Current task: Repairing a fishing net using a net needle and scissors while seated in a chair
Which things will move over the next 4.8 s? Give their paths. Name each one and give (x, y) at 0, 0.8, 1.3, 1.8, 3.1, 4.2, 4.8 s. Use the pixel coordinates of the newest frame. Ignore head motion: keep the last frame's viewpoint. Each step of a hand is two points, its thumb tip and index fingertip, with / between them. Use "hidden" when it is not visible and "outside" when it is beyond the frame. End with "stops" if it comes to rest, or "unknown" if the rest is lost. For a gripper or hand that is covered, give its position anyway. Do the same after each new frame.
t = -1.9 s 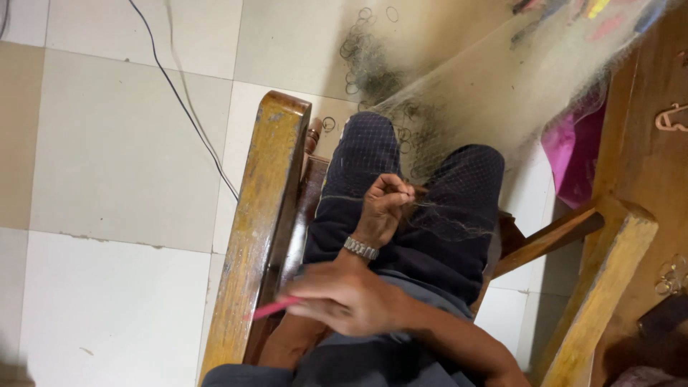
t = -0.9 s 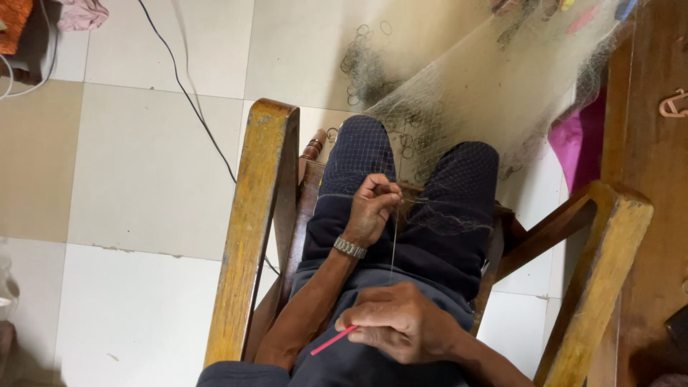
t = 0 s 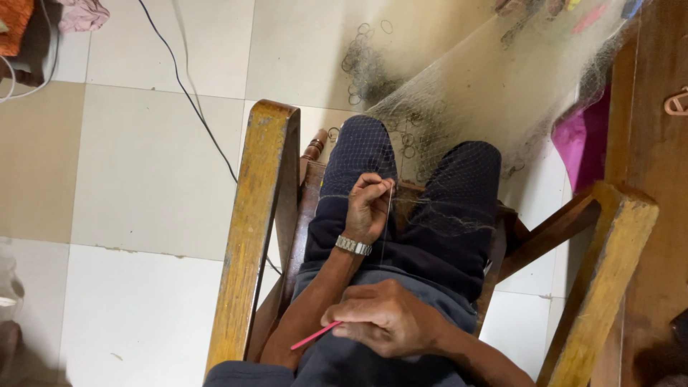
pink net needle: (323, 332) (434, 304) (414, 309) (415, 292) (331, 267) (420, 188) (408, 193)
left hand: (386, 187)/(379, 181) (396, 186)/(390, 180) (399, 187)/(399, 188) (391, 179)/(390, 179) (407, 194)/(394, 189) (397, 197)/(389, 193) (400, 199)/(392, 194)
right hand: (334, 329)/(324, 321) (436, 311)/(425, 299) (420, 313)/(407, 307) (418, 302)/(409, 293) (334, 284)/(326, 287) (437, 194)/(432, 185) (425, 195)/(418, 190)

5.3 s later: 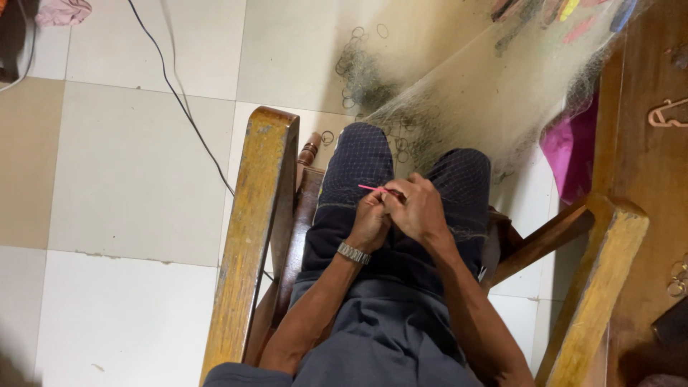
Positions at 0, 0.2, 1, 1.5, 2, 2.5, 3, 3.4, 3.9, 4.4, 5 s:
pink net needle: (375, 189) (370, 189) (411, 204) (375, 232) (363, 386) (360, 350) (344, 347) (342, 327) (323, 349) (237, 318) (414, 201)
left hand: (399, 205)/(394, 199) (396, 206)/(388, 203) (403, 204)/(394, 197) (395, 204)/(392, 197) (402, 213)/(389, 211) (397, 212)/(387, 207) (396, 205)/(391, 202) (397, 197)/(389, 197) (393, 199)/(386, 199) (392, 196)/(379, 204) (393, 188)/(384, 194)
right hand: (384, 195)/(386, 189) (380, 192)/(377, 190) (427, 200)/(426, 202) (385, 235)/(379, 232) (370, 384)/(359, 380) (364, 357)/(357, 356) (351, 348)/(345, 352) (351, 332)/(340, 331) (342, 348)/(328, 338) (264, 315)/(253, 310) (429, 206)/(426, 199)

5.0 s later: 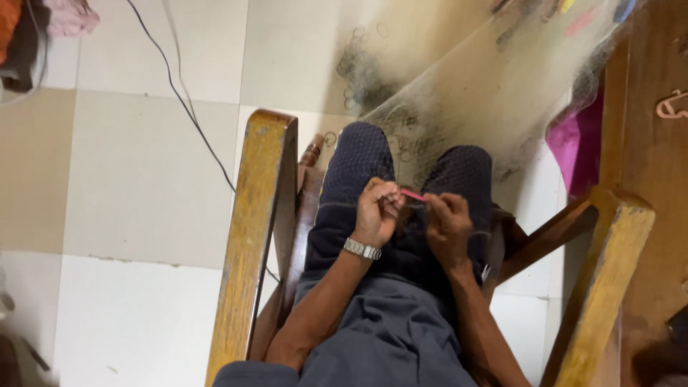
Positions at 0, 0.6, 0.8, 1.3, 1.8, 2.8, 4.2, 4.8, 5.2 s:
pink net needle: (415, 197) (407, 186) (402, 181) (386, 164) (454, 266) (451, 267) (458, 280) (458, 213) (466, 171)
translucent fishing net: (470, 114) (474, 114) (473, 114) (473, 113) (477, 118) (525, 123) (508, 121) (492, 118) (486, 114)
left hand: (394, 184)/(385, 189) (390, 180)/(384, 185) (394, 181)/(386, 186) (395, 188)/(385, 189) (397, 187)/(387, 190) (372, 246)/(373, 242) (406, 166)/(406, 167) (414, 178)/(405, 174) (410, 181)/(404, 175)
right hand: (430, 202)/(427, 194) (418, 193)/(415, 186) (414, 188)/(413, 180) (390, 176)/(396, 171) (439, 255)/(433, 249) (467, 269)/(468, 272) (470, 283)/(461, 277) (468, 226)/(462, 219) (466, 172)/(458, 171)

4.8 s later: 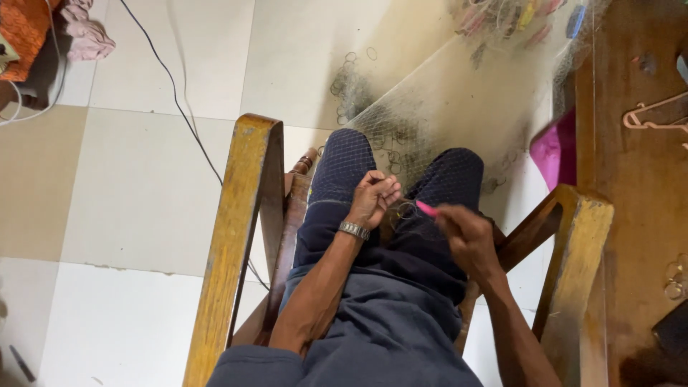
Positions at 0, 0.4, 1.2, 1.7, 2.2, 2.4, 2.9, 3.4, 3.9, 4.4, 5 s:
pink net needle: (428, 209) (437, 171) (414, 174) (380, 191) (378, 195) (343, 242) (334, 260) (391, 228) (356, 276) (330, 288) (291, 290)
translucent fishing net: (459, 121) (453, 118) (449, 116) (453, 115) (455, 116) (455, 117) (452, 115) (455, 117) (451, 115) (442, 111) (444, 113)
left hand: (392, 181)/(383, 177) (388, 183)/(382, 178) (385, 185)/(379, 178) (383, 186)/(381, 180) (384, 190)/(382, 181) (381, 190)/(381, 182) (384, 183)/(378, 179) (394, 186)/(385, 181) (390, 189)/(378, 186) (380, 194)/(373, 189) (379, 193)/(370, 187)
right hand: (438, 220)/(432, 214) (437, 172)/(430, 172) (420, 177)/(412, 175) (391, 184)/(392, 181) (386, 190)/(392, 189) (351, 228)/(352, 229) (352, 257)/(351, 259) (402, 234)/(397, 232) (374, 277)/(368, 272) (347, 284)/(343, 284) (313, 281)/(307, 280)

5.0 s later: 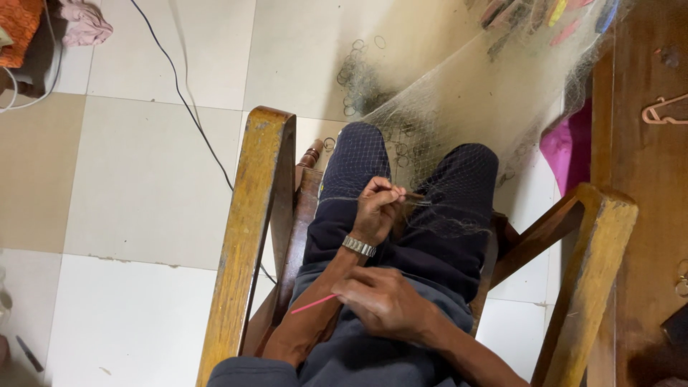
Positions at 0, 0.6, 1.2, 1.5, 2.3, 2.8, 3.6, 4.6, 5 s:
pink net needle: (319, 302) (262, 241) (251, 232) (371, 268) (401, 266) (337, 287) (338, 276) (361, 283) (354, 280)
translucent fishing net: (471, 114) (471, 114) (466, 110) (467, 107) (480, 115) (480, 116) (481, 116) (487, 118) (486, 118)
left hand: (397, 195)/(389, 189) (405, 197)/(390, 186) (401, 192)/(383, 187) (407, 194)/(397, 191) (407, 195)/(406, 189) (411, 194)/(406, 190) (420, 196)/(408, 194) (421, 193)/(413, 197) (416, 193)/(406, 199)
right hand: (342, 292)/(335, 291) (286, 241)/(280, 245) (278, 236)/(275, 238) (385, 275)/(377, 269) (415, 273)/(409, 266) (356, 288)/(350, 287) (359, 277)/(353, 275) (380, 282)/(372, 283) (374, 280)/(365, 276)

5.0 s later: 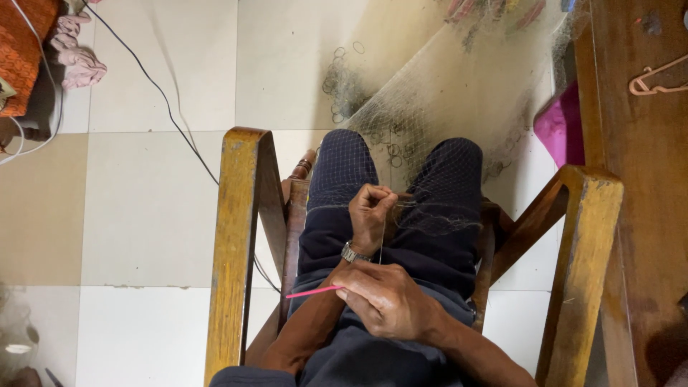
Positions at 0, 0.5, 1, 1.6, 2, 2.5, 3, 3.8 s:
pink net needle: (319, 290) (267, 279) (416, 209) (409, 205) (380, 187) (304, 333) (327, 318) (328, 310)
right hand: (339, 288)/(330, 285) (301, 239)/(305, 247) (434, 215)/(426, 207) (417, 210)/(415, 207) (382, 195)/(385, 189) (331, 313)/(320, 318) (338, 317)/(335, 317) (338, 308)/(337, 310)

